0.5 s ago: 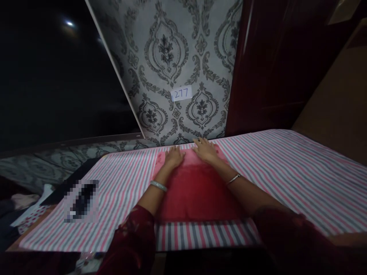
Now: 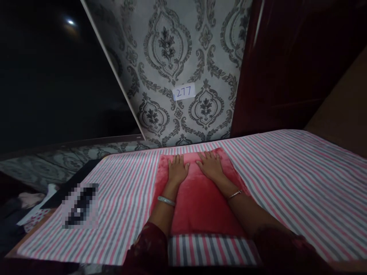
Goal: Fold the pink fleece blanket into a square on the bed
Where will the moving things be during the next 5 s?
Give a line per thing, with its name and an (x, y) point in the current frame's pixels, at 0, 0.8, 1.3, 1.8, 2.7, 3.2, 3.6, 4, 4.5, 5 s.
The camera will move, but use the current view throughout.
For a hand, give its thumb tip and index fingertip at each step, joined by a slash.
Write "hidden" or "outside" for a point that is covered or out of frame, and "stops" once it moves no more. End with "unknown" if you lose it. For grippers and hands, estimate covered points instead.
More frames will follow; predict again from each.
left hand: (187, 163)/(182, 155) (192, 158)/(187, 151) (184, 163)/(179, 156) (172, 163)/(168, 157) (175, 191)/(172, 178) (183, 201)/(179, 182) (195, 211)/(193, 190) (156, 201)/(153, 187) (174, 159)/(171, 153) (167, 160)/(161, 156)
right hand: (197, 161)/(199, 153) (206, 154)/(204, 148) (207, 162)/(206, 153) (207, 161)/(206, 153) (208, 178)/(205, 167) (210, 197)/(209, 179) unknown

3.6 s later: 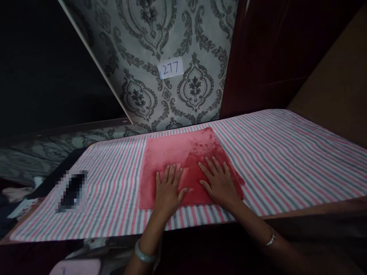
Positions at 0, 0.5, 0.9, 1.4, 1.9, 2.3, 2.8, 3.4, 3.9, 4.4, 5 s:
pink fleece blanket: (185, 166) (185, 166) (185, 166) (185, 166) (183, 169) (182, 172) (176, 112) (186, 164) stops
left hand: (183, 187)/(181, 169) (146, 182)/(142, 170) (162, 142)/(159, 137) (155, 144)/(149, 141) unknown

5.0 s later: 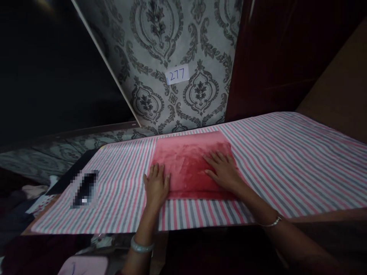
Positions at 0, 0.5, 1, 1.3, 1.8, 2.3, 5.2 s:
left hand: (168, 175)/(165, 165) (179, 173)/(178, 162) (178, 173)/(177, 162) (178, 173)/(177, 162) (178, 173)/(177, 162) (149, 182)/(147, 182) unknown
right hand: (207, 168)/(205, 156) (233, 158)/(229, 158) (224, 163)/(221, 157) (222, 166)/(221, 162) (225, 173)/(220, 167) (228, 175)/(221, 168) (212, 133)/(215, 134)

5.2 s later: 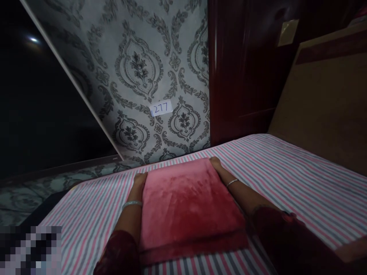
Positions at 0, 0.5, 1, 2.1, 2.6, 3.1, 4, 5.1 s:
pink fleece blanket: (186, 203) (185, 202) (185, 201) (186, 201) (192, 208) (186, 211) (186, 211) (183, 209)
right hand: (202, 160)/(205, 160) (206, 161)/(201, 159) (207, 160)/(205, 155) (227, 208)/(225, 189) (229, 204)/(228, 184) (213, 219)/(204, 193) (218, 234)/(209, 212) (242, 234)/(225, 209)

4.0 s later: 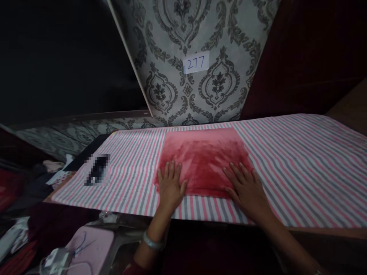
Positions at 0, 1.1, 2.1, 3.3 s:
pink fleece blanket: (203, 160) (201, 159) (197, 167) (216, 161)
left hand: (185, 179)/(180, 164) (159, 185)/(163, 170) (163, 162)/(165, 157) (193, 173)/(178, 160)
right hand: (226, 184)/(223, 167) (248, 190)/(240, 168) unknown

